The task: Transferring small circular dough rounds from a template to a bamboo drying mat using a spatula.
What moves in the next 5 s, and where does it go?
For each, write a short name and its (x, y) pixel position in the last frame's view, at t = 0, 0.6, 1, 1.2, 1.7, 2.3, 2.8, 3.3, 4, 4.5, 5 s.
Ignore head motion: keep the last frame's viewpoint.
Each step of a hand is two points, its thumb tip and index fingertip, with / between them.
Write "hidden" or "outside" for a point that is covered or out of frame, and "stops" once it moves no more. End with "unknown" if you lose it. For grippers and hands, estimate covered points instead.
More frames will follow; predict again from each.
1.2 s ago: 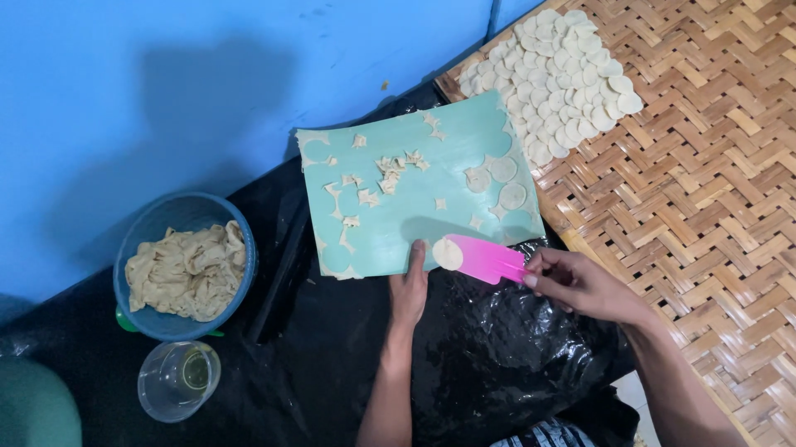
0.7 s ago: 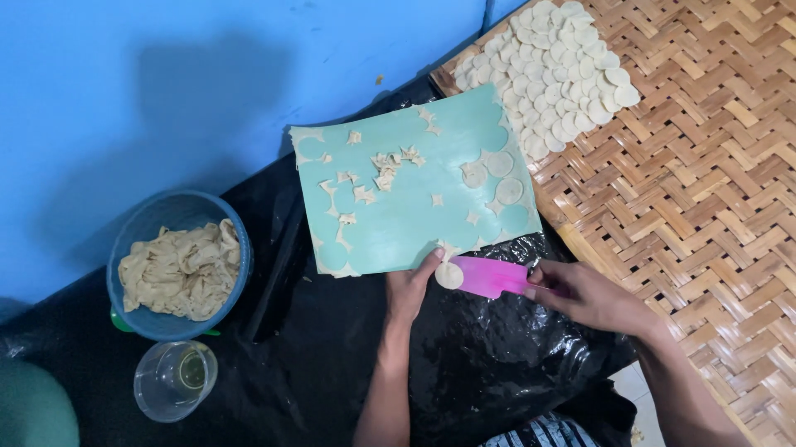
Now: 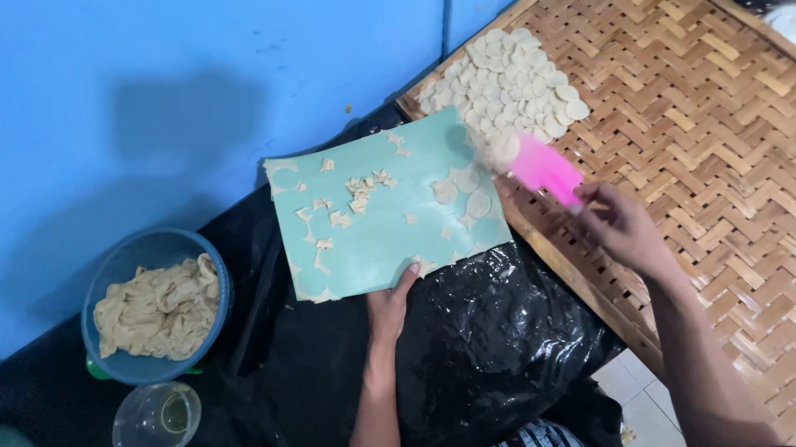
pink spatula: (550, 173) (523, 37) (534, 47) (539, 35) (507, 163) (525, 216) (489, 225) (535, 210) (532, 218) (519, 220) (525, 221)
small dough round: (502, 149) (515, 56) (521, 5) stops
small dough round: (478, 205) (478, 205) (478, 205) (478, 205) (478, 205) (478, 205) (478, 205) (478, 205) (478, 205) (477, 197) (477, 187)
left hand: (415, 267)/(403, 252) (410, 264)/(396, 247) (411, 268)/(397, 247) (410, 267)/(395, 247) (401, 256)/(390, 242) stops
right hand: (576, 212)/(574, 202) (538, 72)/(543, 41) (539, 68)/(539, 60) (551, 64)/(550, 49) (544, 198)/(535, 182) (549, 264)/(550, 233) (530, 264)/(523, 237) (565, 259)/(563, 233) (559, 269)/(554, 237) (546, 262)/(542, 246) (558, 259)/(546, 246)

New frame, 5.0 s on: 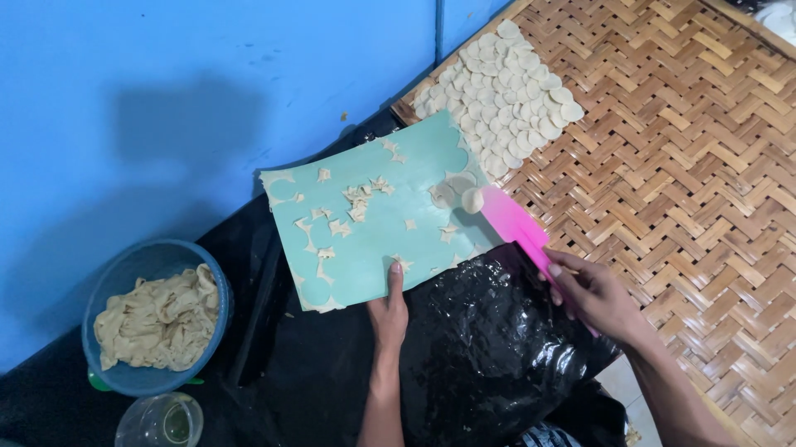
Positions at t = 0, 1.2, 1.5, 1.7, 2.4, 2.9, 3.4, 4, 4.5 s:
pink spatula: (521, 232) (561, 24) (516, 120) (507, 191) (481, 206) (438, 182) (464, 193) (456, 169) (495, 199)
right hand: (554, 270)/(542, 256) (575, 57)/(577, 54) (550, 155)/(546, 150) (544, 228)/(539, 208) (516, 236)/(513, 221) (481, 227)/(469, 195) (507, 230)/(495, 204) (489, 224)/(477, 186) (531, 243)/(525, 213)

